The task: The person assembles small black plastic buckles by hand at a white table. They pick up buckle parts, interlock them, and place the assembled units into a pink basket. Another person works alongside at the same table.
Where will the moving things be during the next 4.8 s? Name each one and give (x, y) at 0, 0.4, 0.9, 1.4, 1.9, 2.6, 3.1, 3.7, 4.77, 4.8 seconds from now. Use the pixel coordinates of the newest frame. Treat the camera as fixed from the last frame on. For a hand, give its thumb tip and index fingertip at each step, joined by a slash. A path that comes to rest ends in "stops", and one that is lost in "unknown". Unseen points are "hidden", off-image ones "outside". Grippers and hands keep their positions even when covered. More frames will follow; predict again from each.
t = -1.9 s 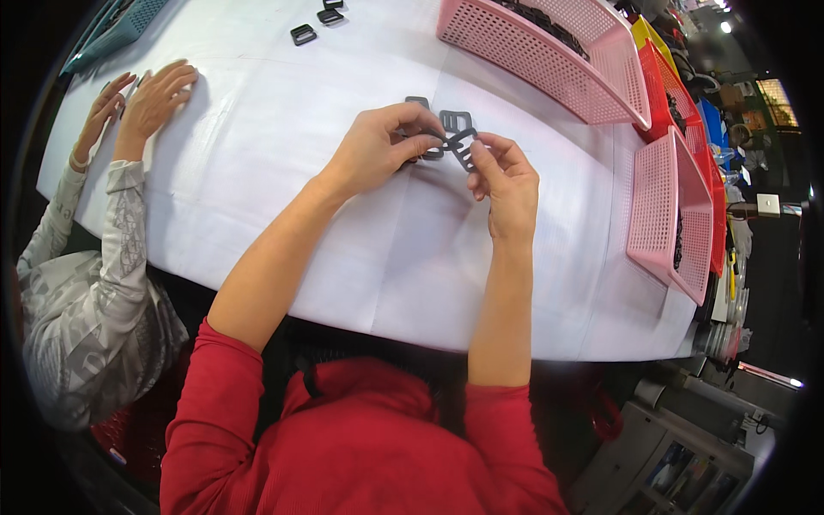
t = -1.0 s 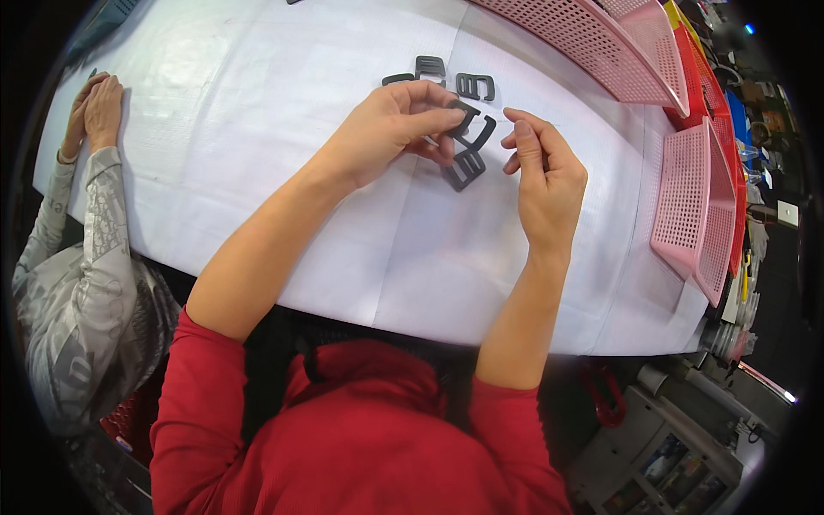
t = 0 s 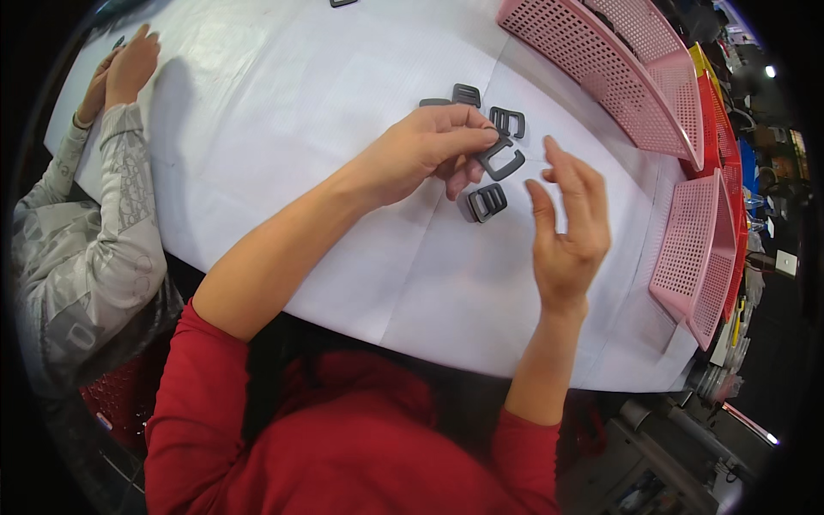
black plastic hook buckle: (500, 157) (494, 165) (495, 170) (494, 162) (559, 181) (541, 181) hidden hidden (572, 203) (573, 203)
black plastic hook buckle: (487, 202) (487, 202) (487, 202) (487, 202) (501, 209) (486, 142) (501, 167) (509, 162) (577, 197) (578, 197)
left hand: (494, 132)/(490, 146) (496, 144)/(494, 157) (492, 158)/(490, 166) (497, 159)/(494, 149) (499, 221)/(508, 192) (490, 137)/(482, 123) (499, 157)/(491, 155) (507, 156)/(493, 152) (507, 126)/(513, 112) (503, 124)/(509, 110)
right hand: (531, 187)/(545, 151) (518, 177)/(517, 154) (525, 177)/(534, 159) (522, 141)/(512, 150) (582, 153)/(564, 158) (555, 151)/(541, 158) (517, 143)/(505, 157) (530, 134)/(518, 154) (602, 158)/(589, 176) (596, 156)/(586, 167)

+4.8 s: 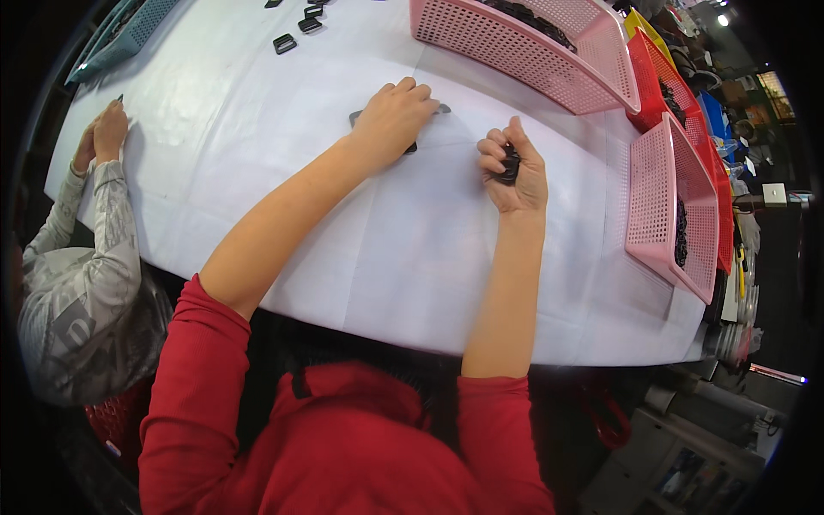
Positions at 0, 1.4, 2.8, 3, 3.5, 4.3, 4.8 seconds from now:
black plastic hook buckle: (506, 167) (488, 177) hidden hidden hidden hidden hidden
black plastic hook buckle: (438, 109) (447, 141) (442, 130) (437, 127) (423, 130) (444, 73) hidden
left hand: (429, 114)/(433, 101) (444, 125)/(451, 146) (433, 116)/(435, 135) (426, 112)/(425, 134) (419, 117)/(416, 132) (386, 82)/(387, 107) (415, 118)/(397, 95)
right hand: (516, 119)/(512, 132) (462, 128)/(460, 121) (476, 114)/(466, 114) (452, 144)/(440, 106) (443, 138)/(438, 124) (454, 85)/(461, 87) (547, 6)/outside

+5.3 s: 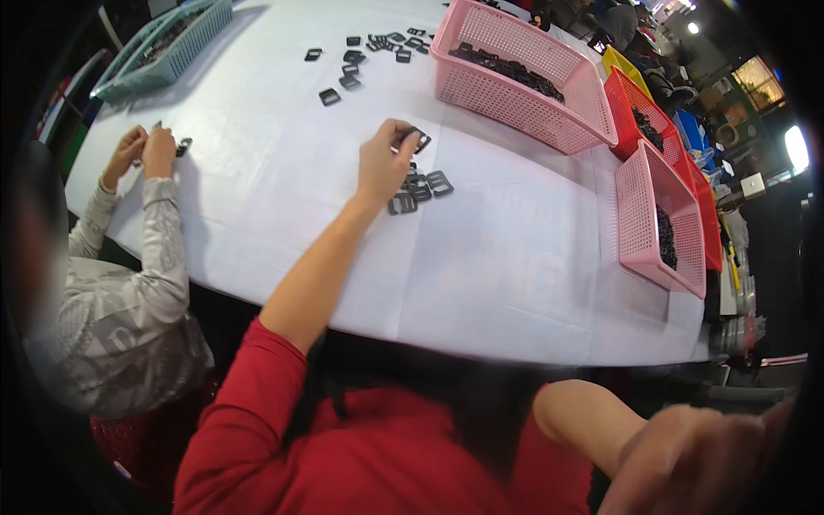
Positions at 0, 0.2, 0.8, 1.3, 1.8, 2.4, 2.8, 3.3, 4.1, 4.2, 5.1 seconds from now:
black plastic hook buckle: (413, 142) (438, 164) (433, 298) (433, 301) (429, 297) (432, 275) (421, 272) (422, 264) (464, 215) (474, 204) hidden
black plastic hook buckle: (402, 203) (402, 203) (402, 203) (402, 203) (402, 203) (402, 203) (402, 203) (402, 203) (402, 203) (402, 203) (451, 187)
left hand: (415, 131)/(414, 127) (423, 153)/(428, 159) (420, 280)/(424, 289) (422, 286)/(424, 296) (419, 283)/(425, 297) (428, 260)/(435, 276) (421, 254)/(424, 271) (415, 248)/(426, 264) (423, 238)/(423, 245) (421, 229)/(417, 227) (452, 188)/(448, 188)

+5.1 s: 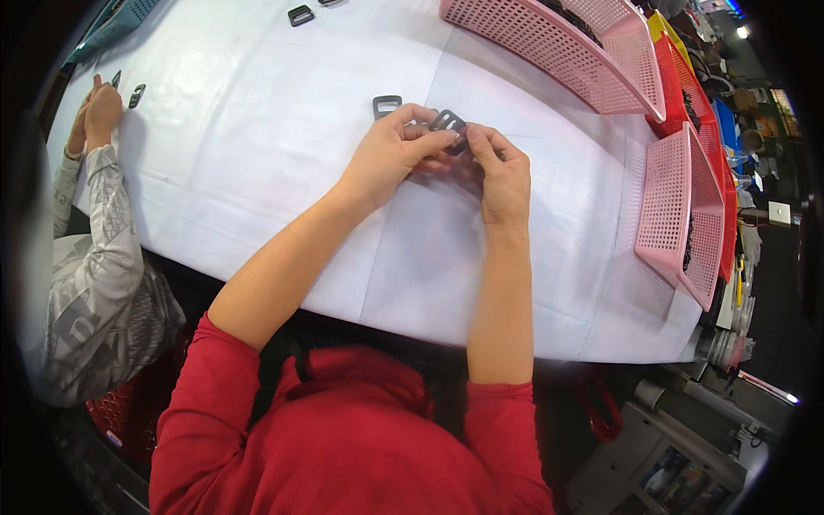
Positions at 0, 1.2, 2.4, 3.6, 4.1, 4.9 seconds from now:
black plastic hook buckle: (448, 130) (458, 146) (606, 10) hidden hidden hidden
black plastic hook buckle: hidden hidden (395, 118) (423, 113) (435, 128) (428, 141)
left hand: (450, 131)/(446, 129) (459, 135)/(459, 141) (411, 132)/(388, 118) (422, 105)/(426, 105) (432, 108)/(432, 115) (431, 121)/(429, 130)
right hand: (476, 123)/(458, 130) (487, 124)/(472, 132) outside/(603, 3) unknown

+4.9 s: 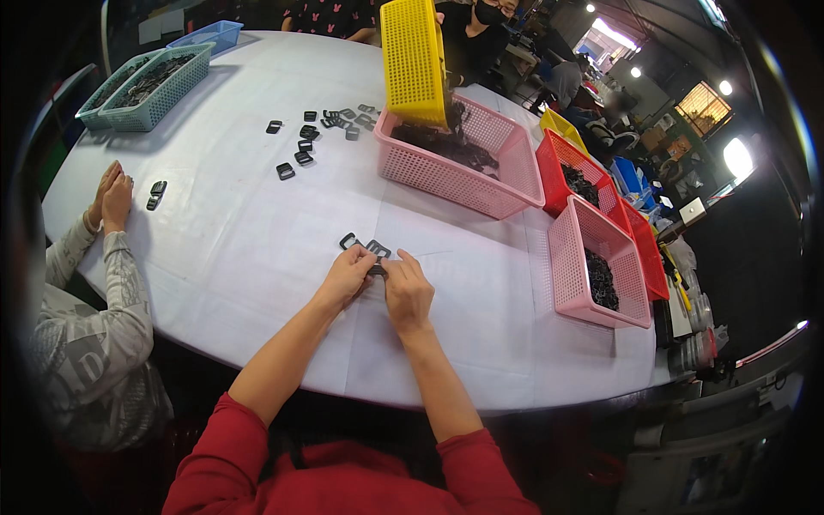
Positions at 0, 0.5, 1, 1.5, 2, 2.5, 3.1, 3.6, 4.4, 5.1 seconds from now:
black plastic hook buckle: (376, 267) (388, 275) (367, 264) (366, 268) (432, 252) (450, 281) (435, 282) (421, 283) (430, 292) hidden
black plastic hook buckle: (379, 250) (379, 250) (379, 250) (379, 250) (376, 253) (391, 257) (394, 271) (399, 266) (404, 269) hidden
left hand: (376, 253)/(375, 260) (387, 262)/(380, 264) (367, 239)/(373, 257) (365, 244)/(365, 263) (378, 257)/(374, 242) (390, 253)/(392, 256) (398, 272)/(394, 274) (394, 258)/(396, 266) (389, 257)/(385, 258) (356, 225)/(361, 234)
right hand: (391, 273)/(387, 256) (390, 280)/(389, 274) (378, 273)/(377, 253) (376, 272)/(374, 260) (435, 257)/(438, 263) (456, 249)/(448, 251) (400, 253)/(397, 264) (418, 250)/(408, 259) (417, 254)/(413, 259) (424, 193)/(432, 170)

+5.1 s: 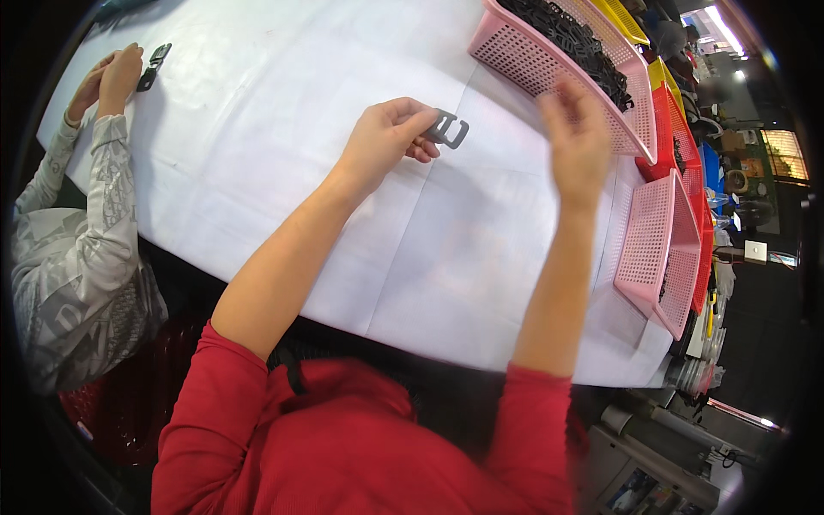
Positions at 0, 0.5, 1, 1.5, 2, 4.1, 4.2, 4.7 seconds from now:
black plastic hook buckle: (445, 129) (454, 157) (454, 170) (468, 154) (477, 181) hidden hidden hidden
left hand: (436, 112)/(438, 124) (454, 137)/(452, 155) (458, 146)/(458, 165) (466, 136)/(465, 153) (483, 181)/(475, 190) (457, 148)/(462, 153) (467, 144)/(471, 151) (459, 170)/(461, 178)
right hand: (543, 100)/(560, 75) (465, 170)/(471, 151) (459, 181)/(469, 161) (496, 169)/(504, 166) (500, 167)/(491, 188) (641, 51)/(637, 53) (617, 80)/(631, 78) (509, 182)/(518, 169)

